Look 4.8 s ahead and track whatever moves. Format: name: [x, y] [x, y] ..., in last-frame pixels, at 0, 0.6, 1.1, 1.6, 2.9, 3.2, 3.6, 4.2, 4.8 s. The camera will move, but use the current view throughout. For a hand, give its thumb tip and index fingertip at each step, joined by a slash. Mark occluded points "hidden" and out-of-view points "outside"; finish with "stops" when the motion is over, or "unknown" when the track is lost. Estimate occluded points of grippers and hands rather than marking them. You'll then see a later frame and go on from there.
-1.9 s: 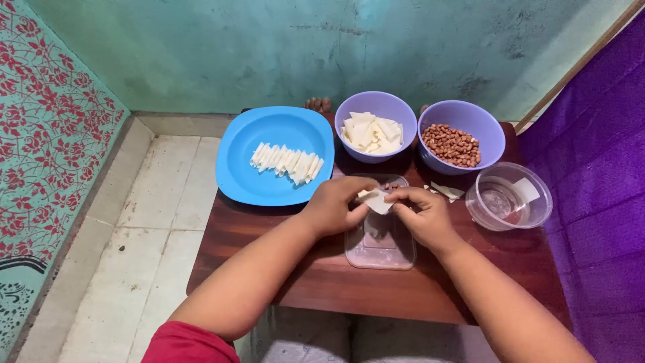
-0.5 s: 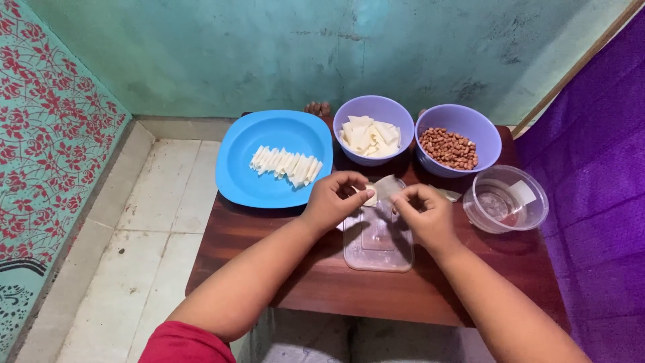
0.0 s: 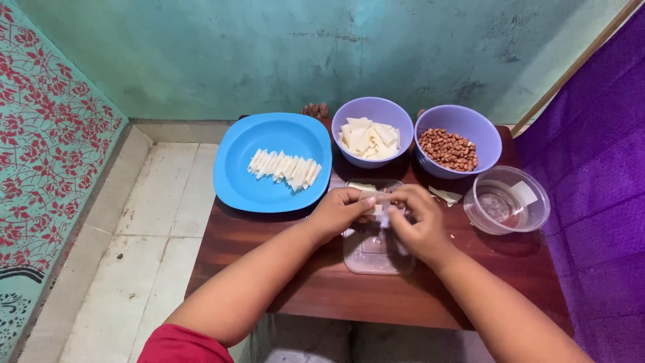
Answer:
left hand: [372, 200]/[375, 201] [372, 204]/[374, 197] [375, 208]/[375, 200] [374, 208]/[374, 199] stops
right hand: [389, 208]/[386, 197] [383, 223]/[386, 219] [380, 226]/[383, 224] [389, 207]/[387, 204] [379, 217]/[382, 209] stops

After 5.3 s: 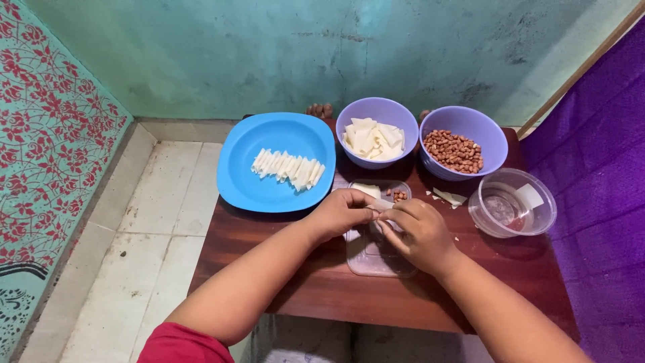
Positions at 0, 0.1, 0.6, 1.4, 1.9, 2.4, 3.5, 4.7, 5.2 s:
right hand: [384, 220]/[384, 215] [384, 221]/[383, 216] [383, 219]/[381, 215] [385, 215]/[385, 213] [386, 211]/[389, 209] [383, 218]/[383, 200] [383, 215]/[386, 212] [386, 216]/[391, 215] [385, 220]/[391, 196]

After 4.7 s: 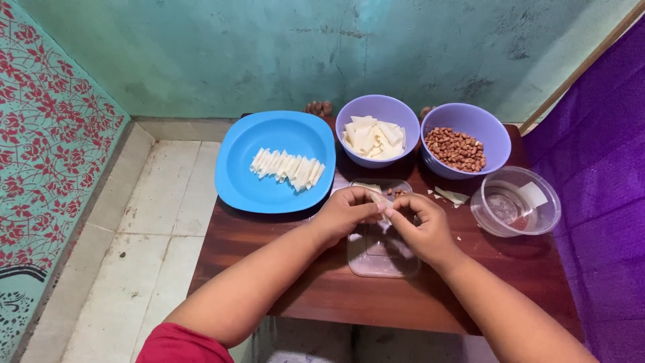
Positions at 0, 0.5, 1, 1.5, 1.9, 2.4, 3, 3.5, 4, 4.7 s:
thin white pastry wrapper: [381, 202] [388, 209] [384, 207] [381, 202] [376, 196] [378, 206] [383, 210] [382, 200] [377, 192] [292, 155]
left hand: [380, 207]/[382, 203] [383, 208]/[381, 207] [387, 220]/[385, 205] [383, 212]/[382, 204] [375, 204]/[374, 200] [377, 208]/[379, 199] [377, 217]/[378, 209] [375, 209]/[379, 203] [372, 203]/[372, 194] [287, 164]/[287, 161]
right hand: [386, 214]/[391, 213] [385, 218]/[391, 193] [389, 213]/[395, 186] [387, 216]/[390, 186] [391, 214]/[387, 194] [384, 213]/[385, 206] [385, 210]/[387, 208] [383, 211]/[384, 209] [380, 217]/[379, 198] [377, 221]/[376, 203]

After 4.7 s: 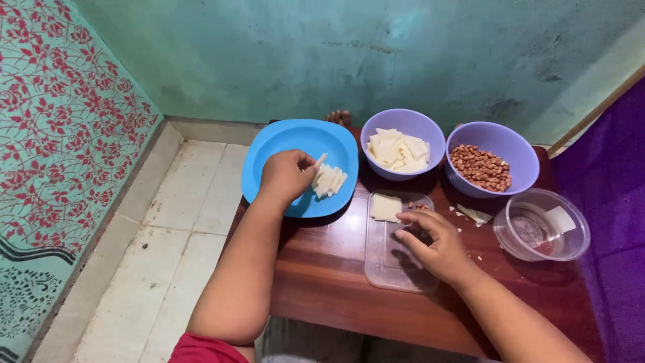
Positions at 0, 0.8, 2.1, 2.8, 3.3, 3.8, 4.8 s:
left hand: [313, 170]/[312, 168] [310, 178]/[311, 180] [381, 221]/[374, 218] [378, 215]/[374, 215] [384, 223]/[379, 221] [381, 219]/[378, 214] [380, 216]/[378, 212]

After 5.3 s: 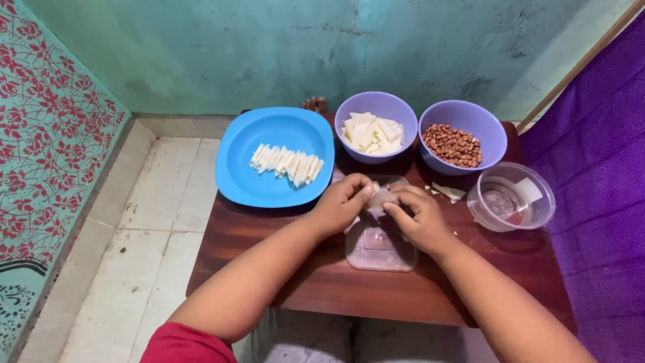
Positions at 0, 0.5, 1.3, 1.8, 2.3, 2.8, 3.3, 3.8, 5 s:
thin white pastry wrapper: [380, 197] [389, 197] [379, 193] [370, 185] [372, 187] [374, 187] [374, 188] [379, 192] [380, 191]
left hand: [369, 188]/[372, 193] [380, 212]/[378, 209] [373, 204]/[376, 199] [369, 194]/[370, 191] [370, 193]/[372, 192] [371, 191]/[375, 186] [369, 190]/[375, 186] [372, 194]/[375, 192] [376, 208]/[378, 196]
right hand: [384, 205]/[385, 205] [392, 196]/[390, 199] [400, 191]/[397, 187] [406, 205]/[407, 201] [401, 210]/[401, 205] [399, 212]/[400, 208] [405, 216]/[408, 213] [399, 203]/[404, 199] [383, 208]/[385, 202]

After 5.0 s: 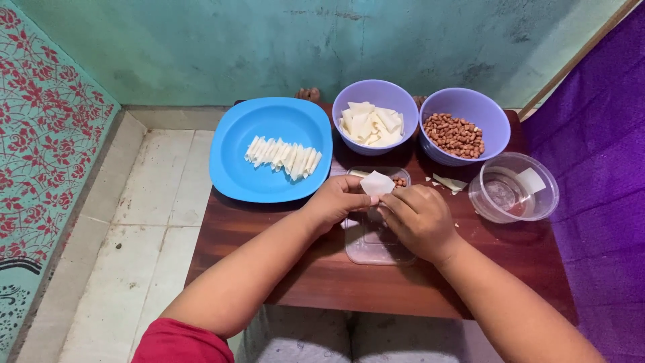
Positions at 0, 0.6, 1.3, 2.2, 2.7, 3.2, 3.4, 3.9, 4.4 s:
thin white pastry wrapper: [377, 185] [377, 186] [377, 187] [377, 190] [375, 193] [376, 196] [374, 200] [377, 197] [381, 191]
left hand: [374, 202]/[376, 189] [373, 200]/[376, 190] [373, 198]/[377, 194] [371, 200]/[376, 194] [374, 201]/[380, 194] [380, 209]/[381, 197] [380, 218]/[380, 199] [374, 205]/[378, 199] [379, 200]/[377, 193]
right hand: [381, 202]/[383, 196] [383, 200]/[383, 198] [384, 203]/[384, 198] [383, 203]/[384, 199] [381, 204]/[383, 202] [386, 202]/[388, 200] [385, 201]/[389, 200] [380, 205]/[383, 182] [384, 200]/[386, 197]

